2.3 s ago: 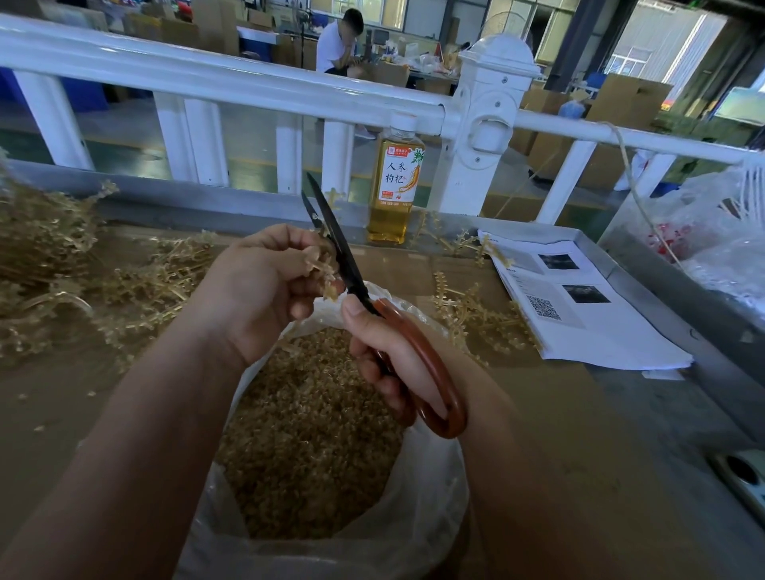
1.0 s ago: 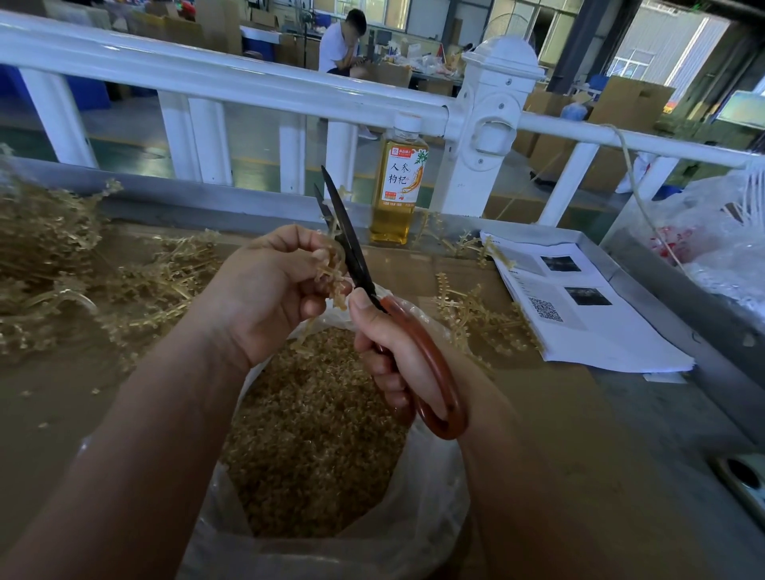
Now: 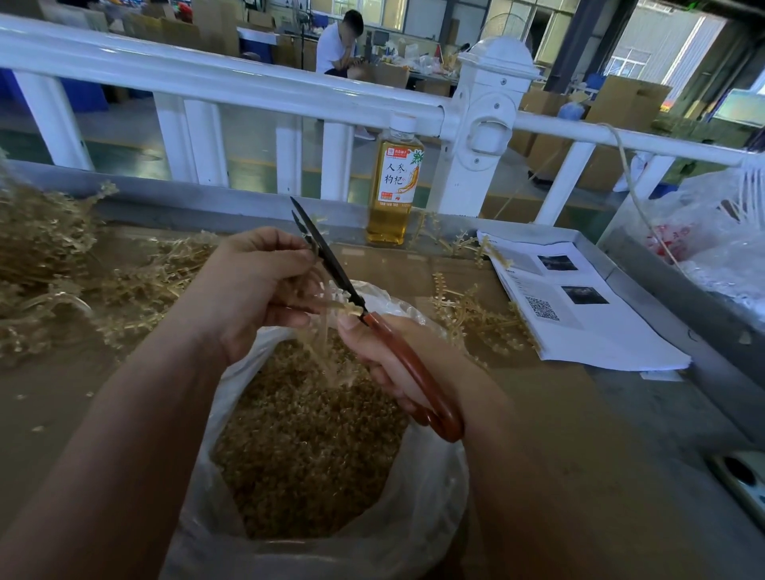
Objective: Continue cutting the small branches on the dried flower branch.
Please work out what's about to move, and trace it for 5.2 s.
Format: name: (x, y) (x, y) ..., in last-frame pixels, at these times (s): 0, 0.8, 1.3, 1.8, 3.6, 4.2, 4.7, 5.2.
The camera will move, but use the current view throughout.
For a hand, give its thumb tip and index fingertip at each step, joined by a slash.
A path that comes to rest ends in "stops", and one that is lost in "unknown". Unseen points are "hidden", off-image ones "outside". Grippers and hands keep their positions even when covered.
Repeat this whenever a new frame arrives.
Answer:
dried flower branch: (324, 313) (333, 301) (336, 296) (336, 296) (323, 306) stops
left hand: (313, 254)/(318, 256) (317, 250)/(327, 258) (318, 252)/(326, 255) (320, 251)/(330, 257) (314, 256)/(320, 257) (320, 255)/(325, 255) (318, 252)/(326, 254) (304, 240)/(311, 249)
right hand: (335, 302)/(335, 345) (335, 301)/(340, 351) (328, 295)/(352, 359) (333, 295)/(353, 357) (333, 294)/(332, 340) (334, 292)/(346, 342) (336, 288)/(348, 337) (321, 287)/(322, 322)

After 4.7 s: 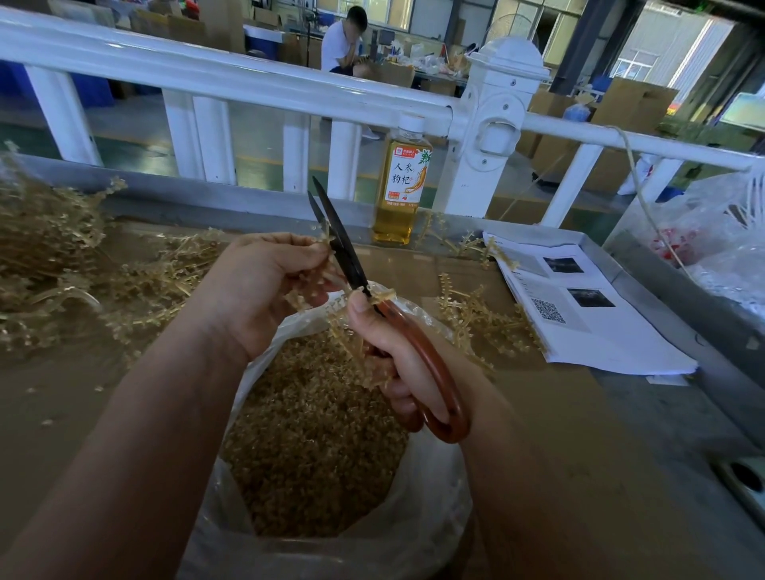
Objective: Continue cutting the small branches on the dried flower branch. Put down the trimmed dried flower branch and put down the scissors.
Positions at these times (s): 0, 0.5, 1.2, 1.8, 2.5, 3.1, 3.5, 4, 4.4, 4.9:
red-handled scissors: (381, 311) (374, 313) (373, 310) (381, 306) (421, 285) (434, 283) (476, 276) (460, 283) (431, 283) (482, 278)
dried flower branch: (337, 301) (334, 301) (327, 309) (337, 306) (332, 277) (338, 355) (368, 313) (375, 268) (360, 228) (407, 257)
left hand: (329, 252)/(338, 254) (315, 240)/(323, 249) (314, 246)/(328, 257) (321, 245)/(337, 254) (284, 206)/(292, 215) (378, 318)/(363, 289) (323, 195)/(322, 242) (390, 282)/(401, 299) (368, 256)/(369, 267) (381, 269)/(392, 263)
right hand: (348, 289)/(360, 338) (334, 288)/(331, 322) (334, 288)/(338, 346) (352, 278)/(360, 344) (381, 266)/(388, 319) (372, 299)/(394, 302) (404, 289)/(434, 281) (374, 290)/(394, 280) (355, 295)/(374, 308) (429, 260)/(434, 288)

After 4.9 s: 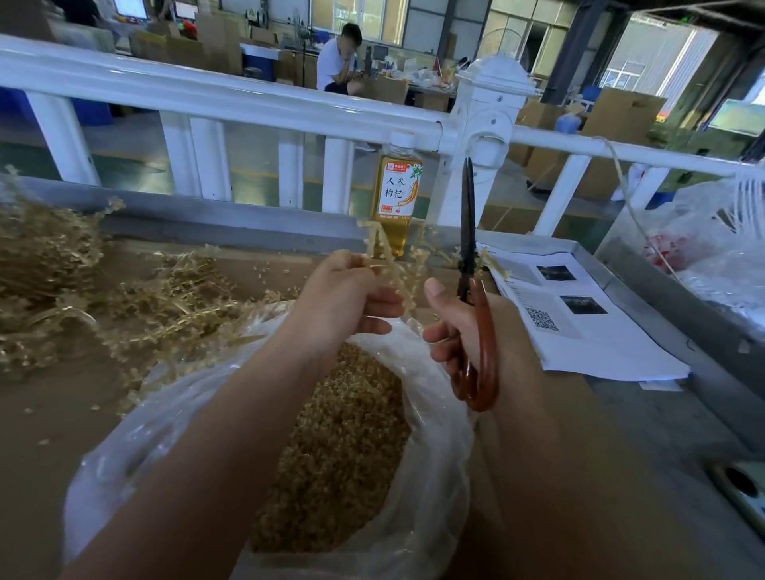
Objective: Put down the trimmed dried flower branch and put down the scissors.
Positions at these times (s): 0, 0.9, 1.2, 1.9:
red-handled scissors: (471, 289) (485, 291) (466, 316) (458, 352)
left hand: (374, 283)/(384, 277) (417, 294)/(431, 303) (403, 297)/(417, 288) (388, 302)/(396, 297)
right hand: (419, 273)/(426, 300) (439, 287)/(457, 308) (440, 323)/(453, 324) (440, 371)/(456, 365)

